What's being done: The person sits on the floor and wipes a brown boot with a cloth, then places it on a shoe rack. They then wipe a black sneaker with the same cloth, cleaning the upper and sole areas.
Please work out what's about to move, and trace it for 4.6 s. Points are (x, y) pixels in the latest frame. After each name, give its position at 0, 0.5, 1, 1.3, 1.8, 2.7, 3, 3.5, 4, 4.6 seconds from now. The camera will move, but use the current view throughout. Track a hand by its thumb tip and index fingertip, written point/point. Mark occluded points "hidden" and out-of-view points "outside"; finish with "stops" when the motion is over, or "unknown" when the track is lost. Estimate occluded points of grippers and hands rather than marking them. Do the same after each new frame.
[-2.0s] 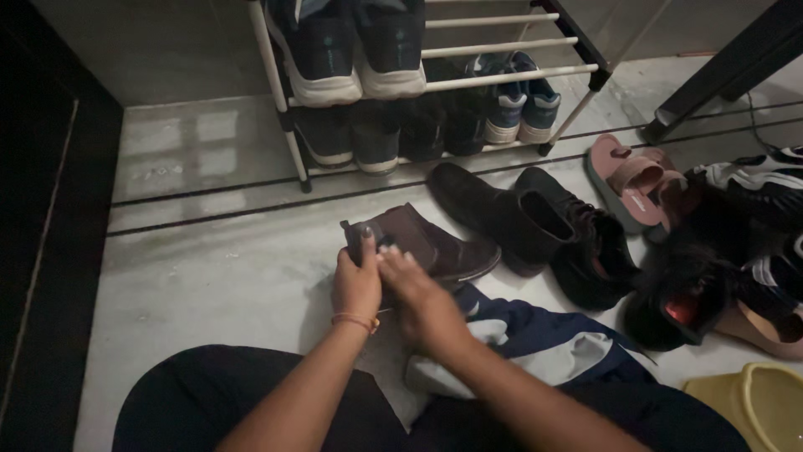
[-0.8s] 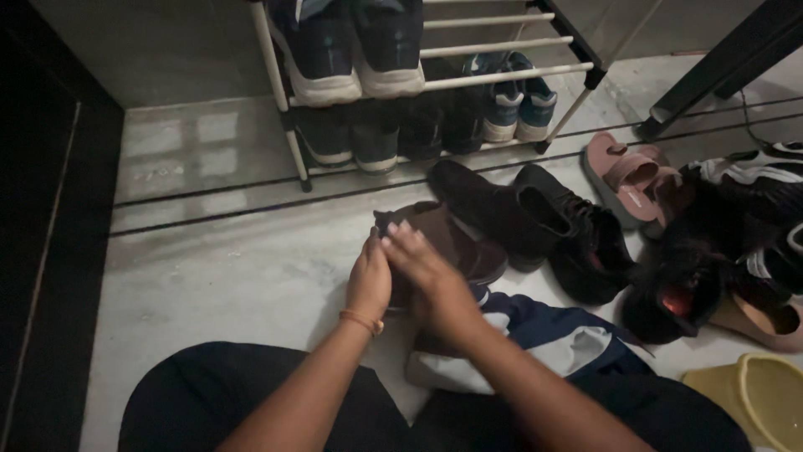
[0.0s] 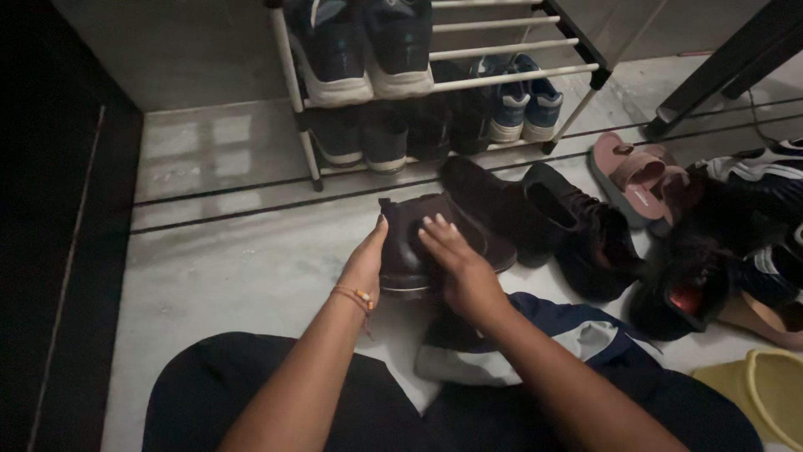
left hand: (381, 220)/(397, 223) (377, 220)/(396, 226) (413, 237)/(395, 237) (410, 236)/(390, 240) (416, 235)/(389, 242) (423, 241)/(403, 242) (424, 240)/(402, 237) (421, 238)/(398, 239) (424, 243)/(405, 240) (420, 237)/(392, 236)
right hand: (456, 283)/(418, 239) (442, 288)/(407, 258) (457, 282)/(433, 242) (504, 260)/(509, 220) (487, 254)/(477, 217) (453, 250)/(431, 216) (449, 244)/(435, 207) (450, 256)/(430, 214) (442, 249)/(430, 210) (467, 286)/(434, 247)

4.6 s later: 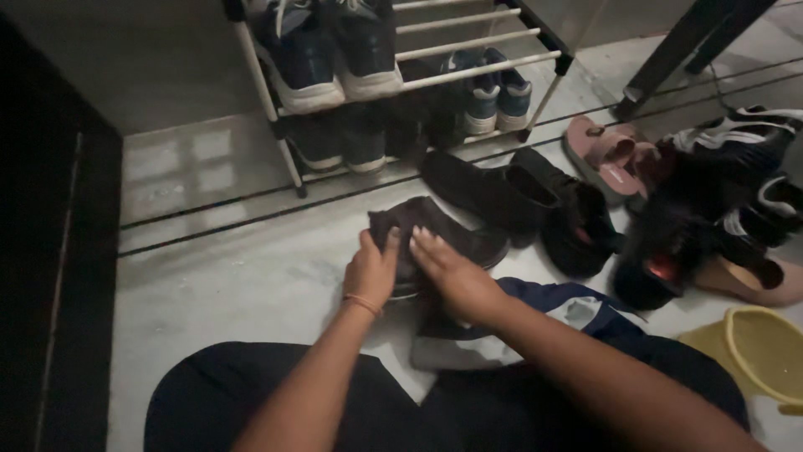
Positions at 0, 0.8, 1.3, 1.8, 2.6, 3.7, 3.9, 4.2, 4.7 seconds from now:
brown leather ankle boot: (424, 239) (442, 272) (413, 251) (403, 254) (410, 252) (403, 256) stops
left hand: (397, 233)/(371, 235) (440, 255)/(416, 262) (402, 235)/(387, 252) (384, 234)/(383, 248) (398, 237)/(388, 247) (391, 234)/(385, 246) (386, 235)/(382, 245) (386, 238)/(384, 246) (392, 226)/(385, 247)
right hand: (445, 277)/(410, 242) (500, 291)/(478, 260) (510, 267)/(497, 237) (423, 290)/(411, 245) (481, 258)/(479, 226) (442, 280)/(414, 238) (429, 275)/(399, 237) (444, 263)/(420, 228) (446, 268)/(424, 230)

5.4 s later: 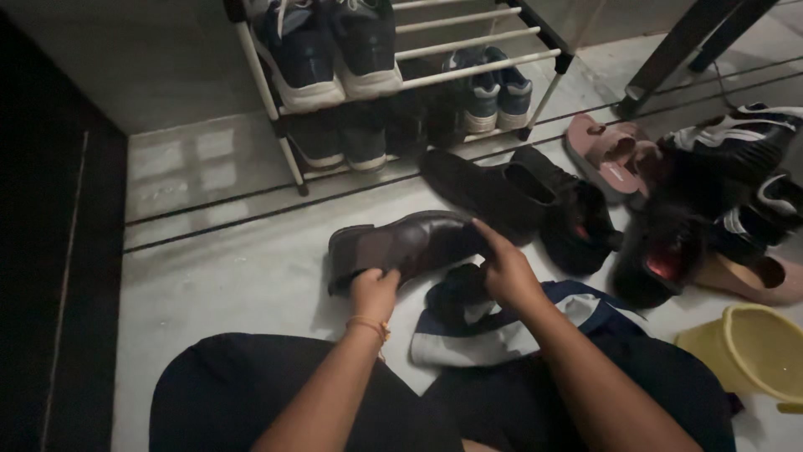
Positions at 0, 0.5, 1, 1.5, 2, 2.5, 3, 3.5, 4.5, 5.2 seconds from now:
brown leather ankle boot: (401, 247) (402, 250) (398, 250) (389, 247) (397, 243) (393, 243) (415, 238) stops
navy and grey cloth: (502, 323) (521, 321) (514, 310) (507, 308) (507, 307) (499, 314) (491, 315) (498, 316) (491, 319) (501, 315)
left hand: (396, 270)/(391, 285) (392, 272)/(395, 277) (392, 271)/(396, 279) (392, 263)/(400, 277) (369, 249)/(382, 272) (376, 250)/(383, 252) (409, 251)/(406, 257) (409, 254)/(417, 253) (400, 243)/(414, 246) (402, 245)/(420, 251)
right hand: (491, 261)/(474, 218) (463, 260)/(446, 214) (454, 253)/(428, 212) (424, 264)/(397, 226) (421, 289)/(390, 244) (456, 269)/(431, 222) (492, 250)/(479, 234) (433, 246)/(444, 234) (453, 241)/(442, 227) (426, 263)/(423, 234)

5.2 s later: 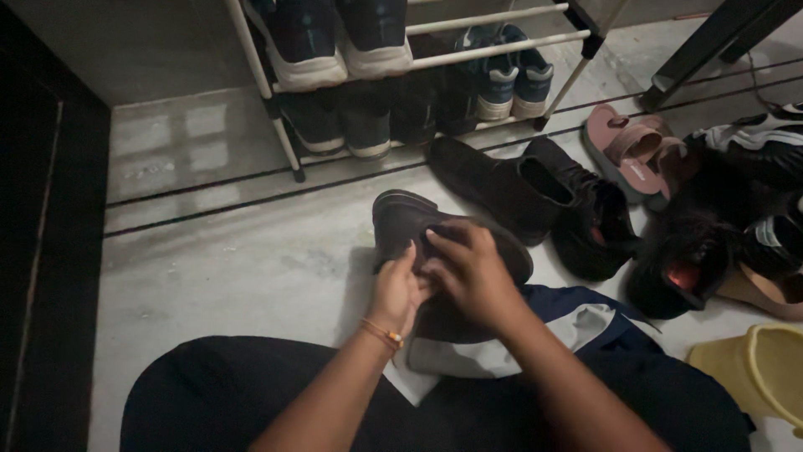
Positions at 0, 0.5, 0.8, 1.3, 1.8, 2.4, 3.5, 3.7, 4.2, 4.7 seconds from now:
brown leather ankle boot: (427, 239) (431, 236) (431, 239) (440, 241) (442, 240) (426, 229) (432, 232) (444, 239) (456, 245) (468, 266)
navy and grey cloth: (514, 333) (510, 333) (504, 333) (523, 336) (524, 330) (508, 326) (562, 326) (554, 330) (554, 333) (586, 330)
left hand: (407, 249)/(425, 255) (416, 251)/(437, 260) (420, 254)/(434, 264) (418, 255)/(441, 259) (409, 246)/(426, 255) (389, 214)/(392, 235) (424, 247)/(432, 268) (424, 248)/(437, 257) (447, 262)/(442, 281) (457, 271)/(451, 279)
right hand: (434, 271)/(431, 240) (457, 261)/(440, 240) (463, 244)/(452, 226) (463, 260)/(450, 234) (461, 271)/(461, 251) (498, 239)/(501, 228) (453, 260)/(456, 240) (477, 235)/(478, 218) (488, 234)/(484, 214) (493, 244)/(486, 222)

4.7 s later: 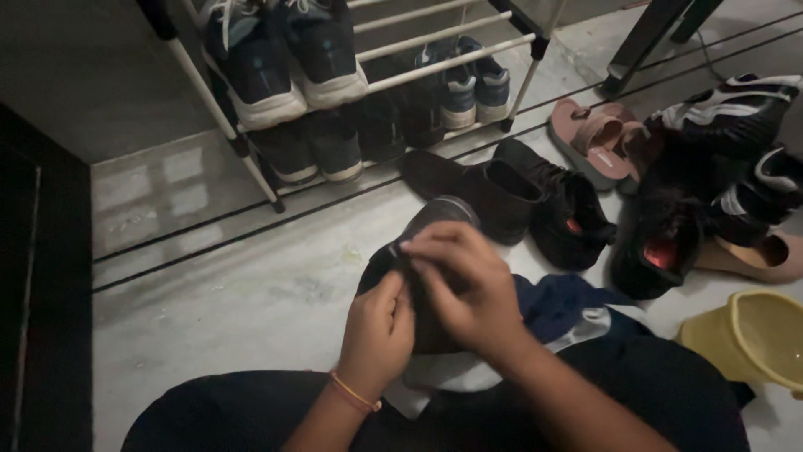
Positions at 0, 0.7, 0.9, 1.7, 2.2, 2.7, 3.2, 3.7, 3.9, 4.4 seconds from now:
brown leather ankle boot: (420, 276) (416, 268) (383, 258) (339, 265) (386, 299) (354, 305) (374, 326) (369, 335) (357, 325) (353, 304)
navy and grey cloth: (533, 326) (534, 330) (529, 328) (518, 339) (513, 332) (512, 324) (502, 329) stops
left hand: (410, 283)/(406, 292) (395, 266)/(399, 276) (348, 245)/(356, 247) (292, 242)/(297, 235) (356, 265)/(360, 253) (308, 249)/(328, 256) (329, 264)/(340, 277) (334, 259)/(347, 275) (323, 258)/(334, 275) (297, 249)/(314, 253)
right hand: (438, 252)/(427, 232) (446, 239)/(445, 223) (419, 275)/(421, 260) (417, 313)/(404, 296) (421, 265)/(412, 245) (398, 345)/(369, 336) (391, 284)/(351, 266) (381, 331)/(348, 311) (398, 355)/(357, 349) (416, 314)/(378, 301)

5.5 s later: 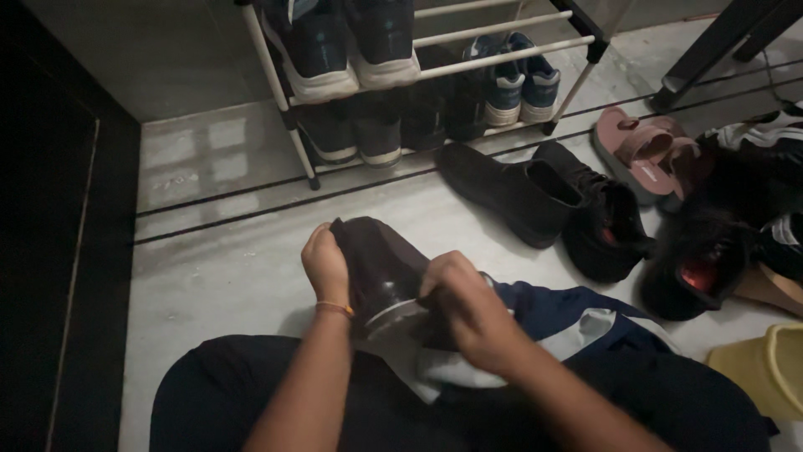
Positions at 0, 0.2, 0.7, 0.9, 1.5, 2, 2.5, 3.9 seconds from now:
brown leather ankle boot: (383, 276) (381, 275) (383, 276) (380, 275) (384, 276) (409, 264) (431, 238) (443, 252)
navy and grey cloth: (540, 329) (542, 322) (544, 328) (542, 335) (548, 338) (548, 343) (584, 348) (581, 334)
left hand: (328, 230)/(344, 232) (331, 230)/(346, 235) (330, 231)/(345, 236) (320, 230)/(334, 236) (319, 233)/(332, 234) (323, 224)/(341, 252) (374, 239)/(395, 231) (401, 240)/(415, 241)
right hand: (451, 301)/(425, 288) (449, 331)/(416, 312) (443, 319)/(418, 301) (460, 297)/(434, 278) (489, 286)/(468, 269) (545, 255)/(548, 238) (507, 287)/(506, 271) (473, 276)/(494, 233)

